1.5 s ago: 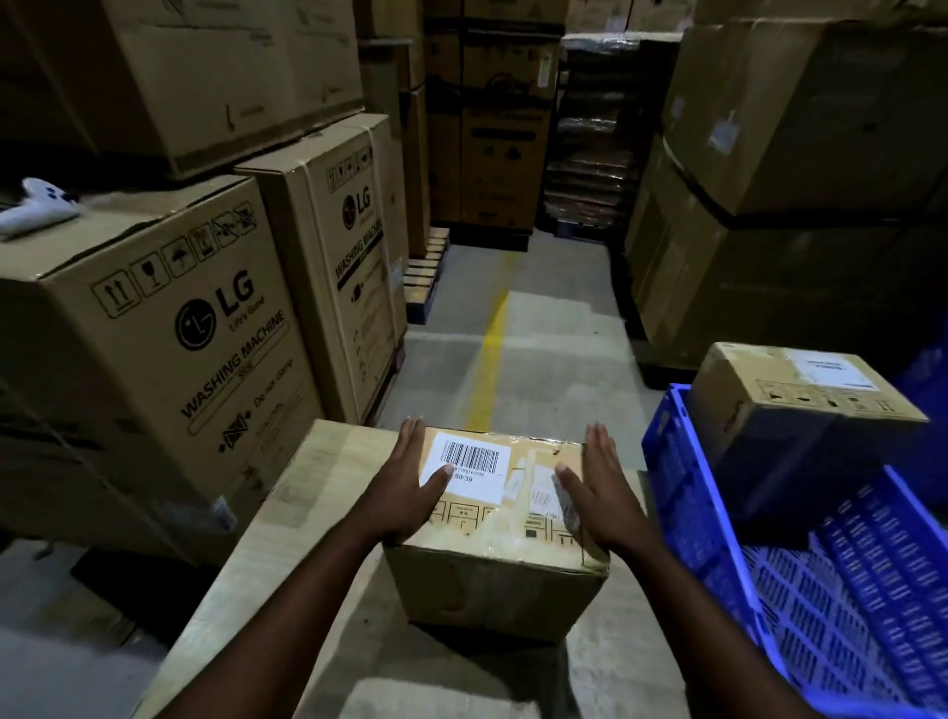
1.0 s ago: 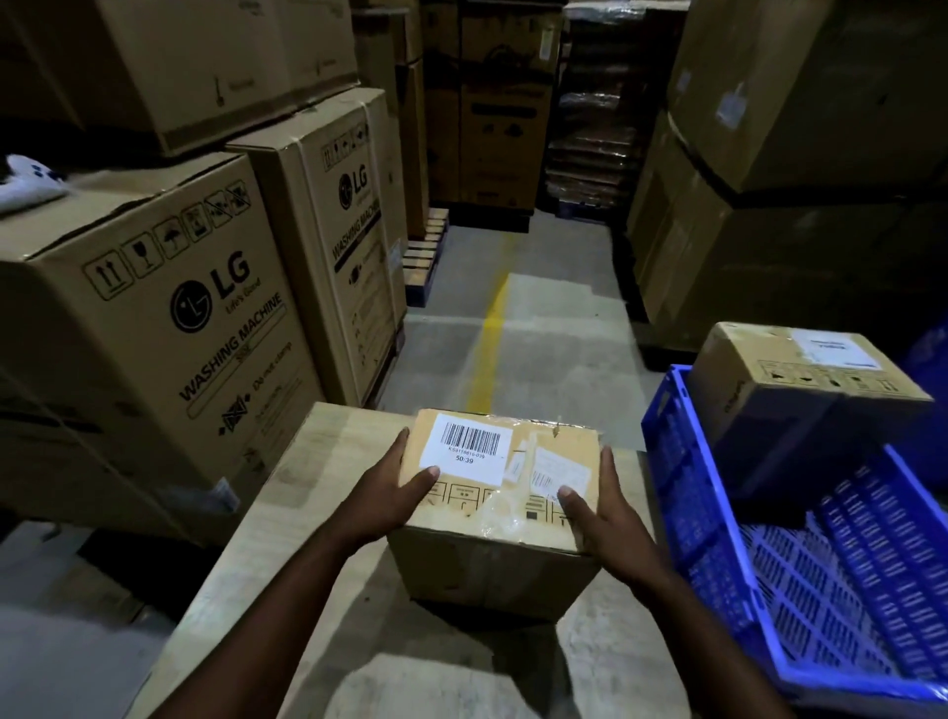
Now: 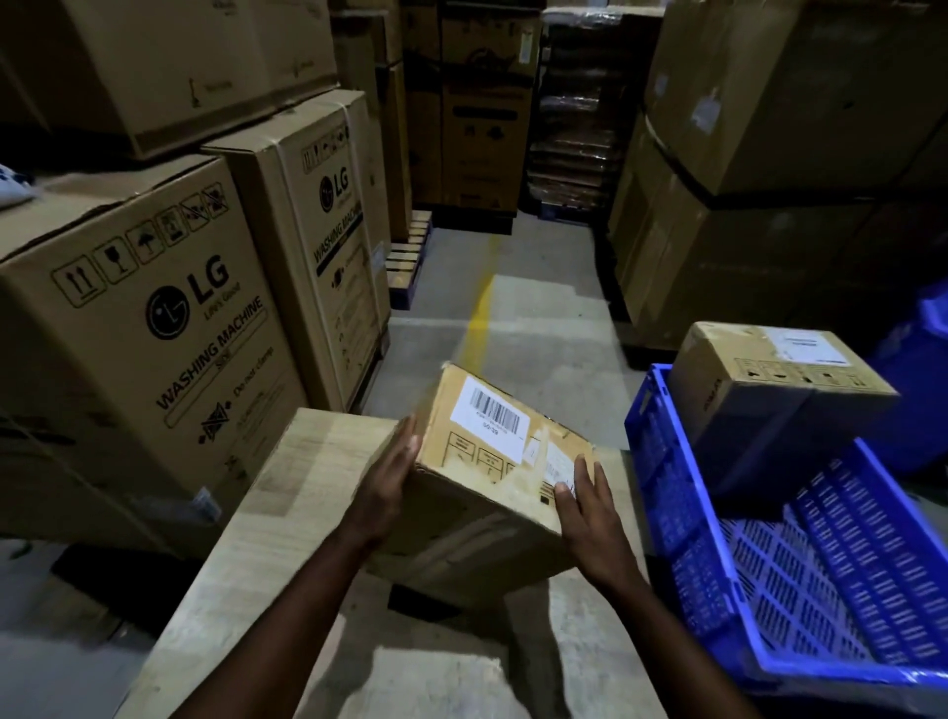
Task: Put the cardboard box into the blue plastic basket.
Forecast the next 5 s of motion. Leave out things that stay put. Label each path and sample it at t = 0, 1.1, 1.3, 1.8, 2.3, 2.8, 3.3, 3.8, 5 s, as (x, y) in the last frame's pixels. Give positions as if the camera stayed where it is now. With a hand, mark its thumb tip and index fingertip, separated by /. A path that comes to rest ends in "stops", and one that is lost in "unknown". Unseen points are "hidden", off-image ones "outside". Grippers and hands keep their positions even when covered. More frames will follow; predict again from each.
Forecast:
torn cardboard box with barcode label: (477, 486) (509, 500) (494, 510) (490, 515) (492, 515) (489, 510) (490, 508) (486, 507) (492, 501)
left hand: (414, 437)/(416, 419) (408, 485)/(402, 496) (403, 487)/(388, 491) (404, 501)/(383, 505) (467, 516)/(454, 467) (428, 506)/(415, 457) (482, 508)/(468, 464) (463, 482)/(440, 437) (412, 460)/(410, 464)
right hand: (559, 484)/(580, 451) (600, 499)/(622, 449) (593, 531)/(614, 484) (576, 520)/(604, 480) (523, 515)/(533, 465) (552, 502)/(562, 461) (501, 505)/(507, 462) (518, 480)/(532, 440) (616, 474)/(581, 488)

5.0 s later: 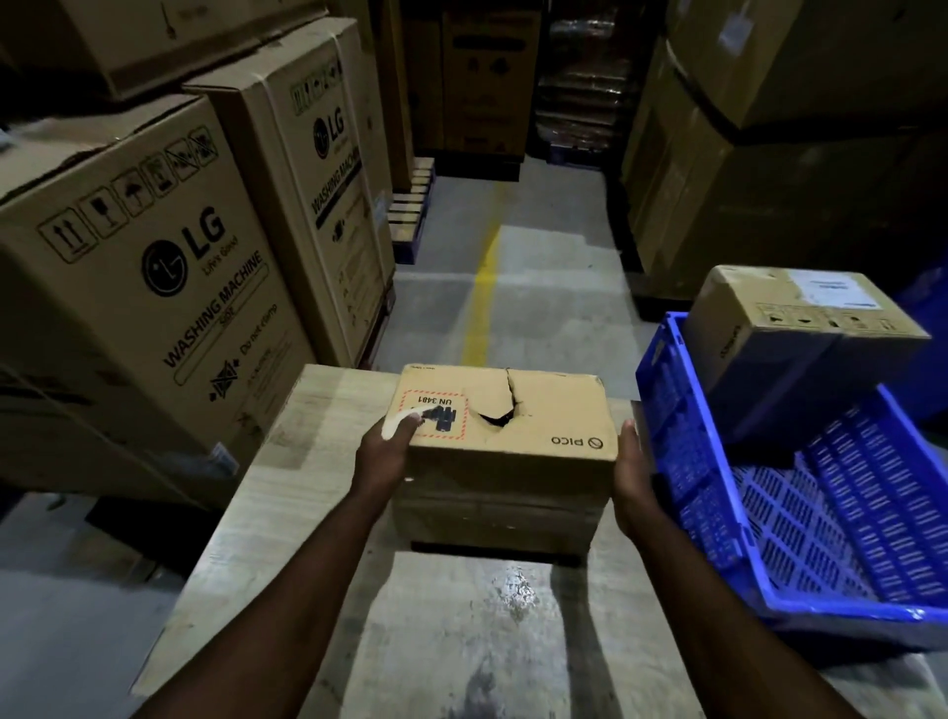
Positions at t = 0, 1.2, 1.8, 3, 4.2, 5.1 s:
torn cardboard box with barcode label: (502, 452) (501, 488) (493, 499) (515, 486) (920, 482) outside
left hand: (420, 413)/(419, 416) (421, 463)/(403, 481) (478, 545)/(473, 564) (443, 459)/(441, 443) (804, 467)/(788, 383) (905, 452)/(879, 384)
right hand: (628, 423)/(592, 438) (586, 472)/(593, 481) (518, 423)/(514, 401) (565, 477)/(583, 483) outside outside

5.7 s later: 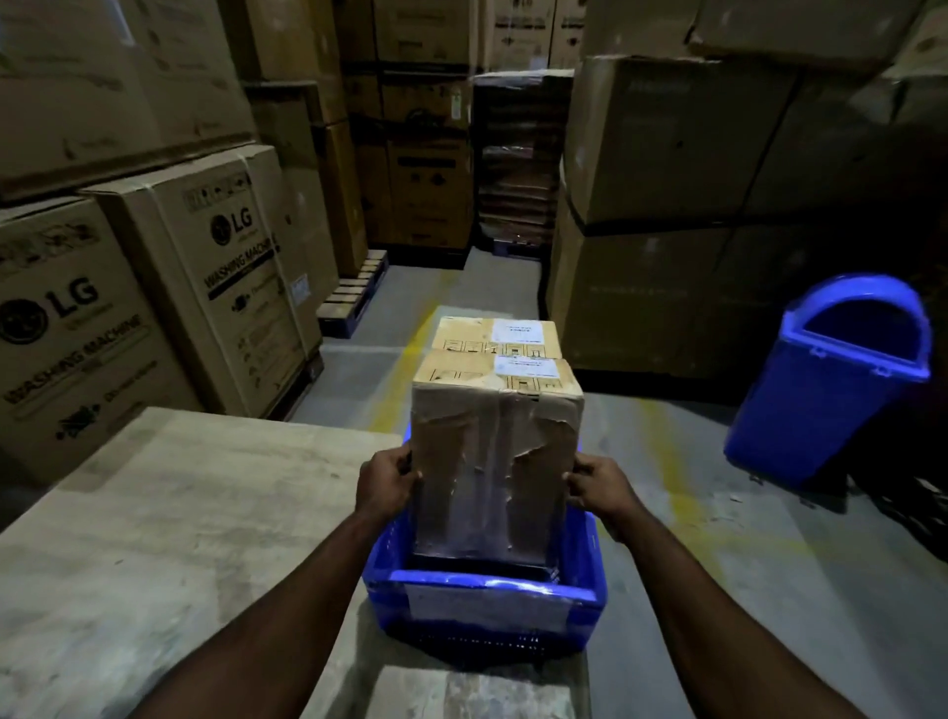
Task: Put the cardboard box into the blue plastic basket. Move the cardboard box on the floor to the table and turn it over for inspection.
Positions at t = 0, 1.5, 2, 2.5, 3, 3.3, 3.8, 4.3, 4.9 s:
torn cardboard box with barcode label: (493, 460) (487, 464) (472, 465) stops
left hand: (421, 478)/(426, 453) (415, 494)/(418, 452) (412, 601)/(394, 550) outside outside unknown
right hand: (565, 486)/(551, 476) (568, 499)/(554, 455) (553, 591)/(565, 539) outside outside outside unknown

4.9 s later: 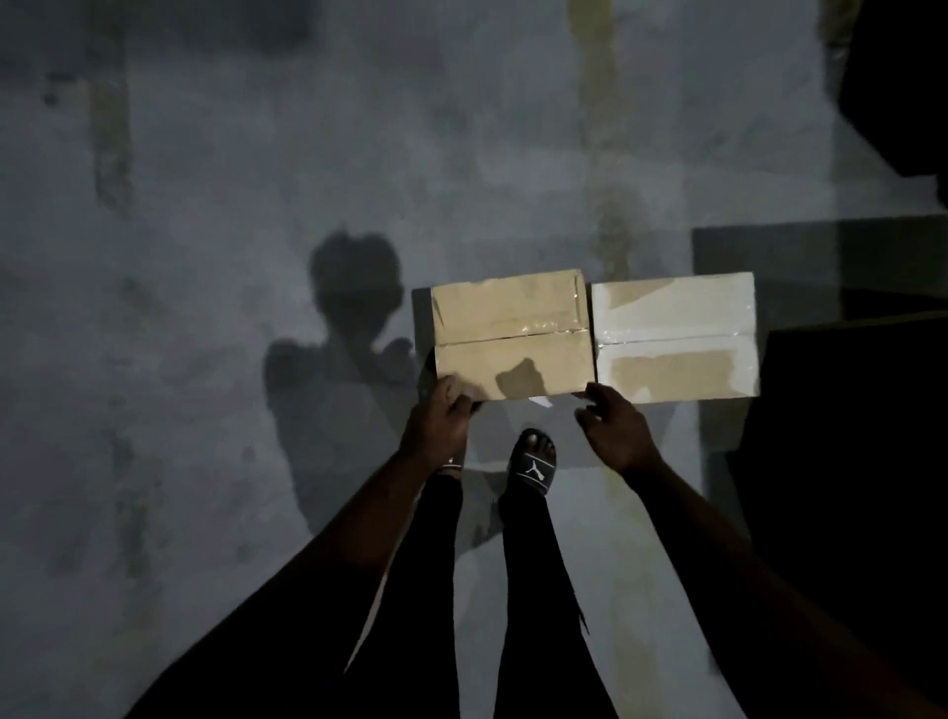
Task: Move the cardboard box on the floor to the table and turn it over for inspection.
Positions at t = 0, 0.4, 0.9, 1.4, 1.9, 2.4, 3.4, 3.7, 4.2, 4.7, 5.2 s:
taped brown PICO cardboard box: (512, 336) (512, 336) (501, 344) (496, 338) (531, 310) (822, 375) outside outside outside outside outside
left hand: (474, 394)/(459, 383) (463, 358)/(441, 350) (450, 342)/(429, 339) (439, 339)/(418, 326) (431, 299)/(410, 271) (758, 370)/(682, 264) unknown
right hand: (577, 411)/(588, 388) (581, 342)/(587, 331) (589, 328)/(590, 324) (558, 334)/(565, 332) (659, 331)/(646, 332) outside unknown

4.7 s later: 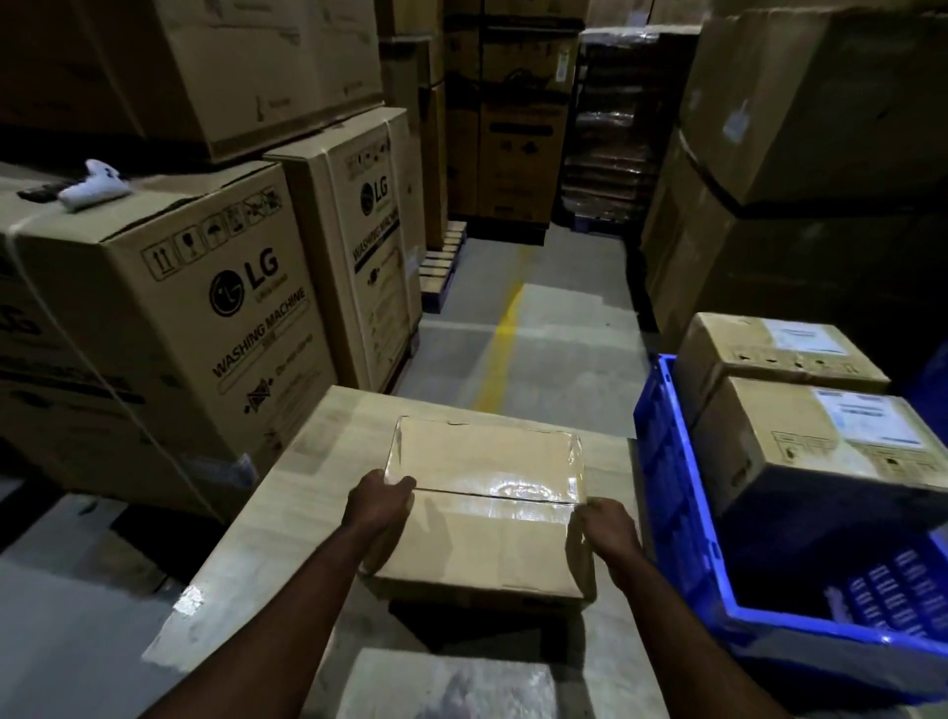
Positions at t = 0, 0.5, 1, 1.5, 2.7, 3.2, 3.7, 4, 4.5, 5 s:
taped brown PICO cardboard box: (484, 507) (492, 497) (491, 493) (488, 487) (490, 482) (492, 464) (485, 433) stops
left hand: (413, 479)/(400, 484) (417, 479)/(417, 466) (459, 516)/(453, 480) (452, 491)/(444, 455) (426, 434)/(408, 408) (424, 417)/(416, 412) (410, 451)/(396, 429) (426, 395)/(398, 376) (458, 417)/(445, 385) (473, 422)/(467, 413)
right hand: (582, 512)/(570, 517) (575, 496)/(569, 490) (513, 522)/(527, 501) (513, 487)/(532, 458) (556, 449)/(583, 429) (564, 425)/(575, 441) (549, 472)/(578, 463) (549, 411)/(578, 402) (506, 417)/(528, 393) (516, 413)/(541, 386)

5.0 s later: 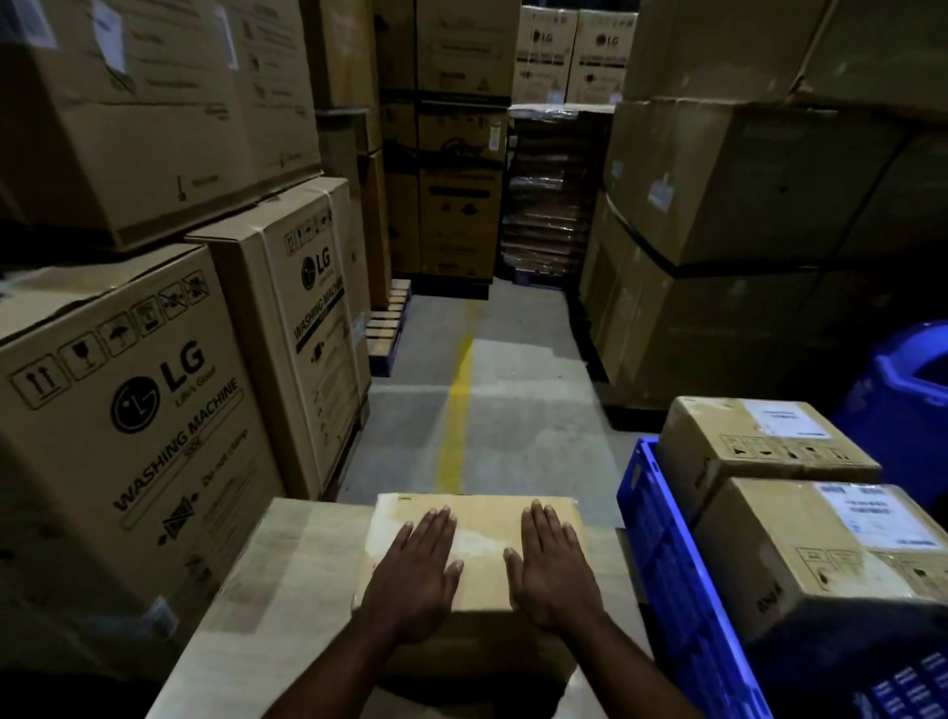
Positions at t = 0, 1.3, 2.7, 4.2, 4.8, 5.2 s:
taped brown PICO cardboard box: (477, 575) (473, 580) (474, 604) (470, 609) (469, 585) (470, 605)
left hand: (459, 562)/(448, 542) (397, 541)/(376, 544) (409, 613)/(375, 553) (402, 641)/(363, 581) (367, 659)/(370, 625) (320, 709)/(341, 688)
right hand: (510, 545)/(531, 504) (562, 543)/(577, 550) (594, 615)/(593, 596) (548, 613)/(569, 590) (551, 654)/(578, 630) (599, 705)/(574, 677)

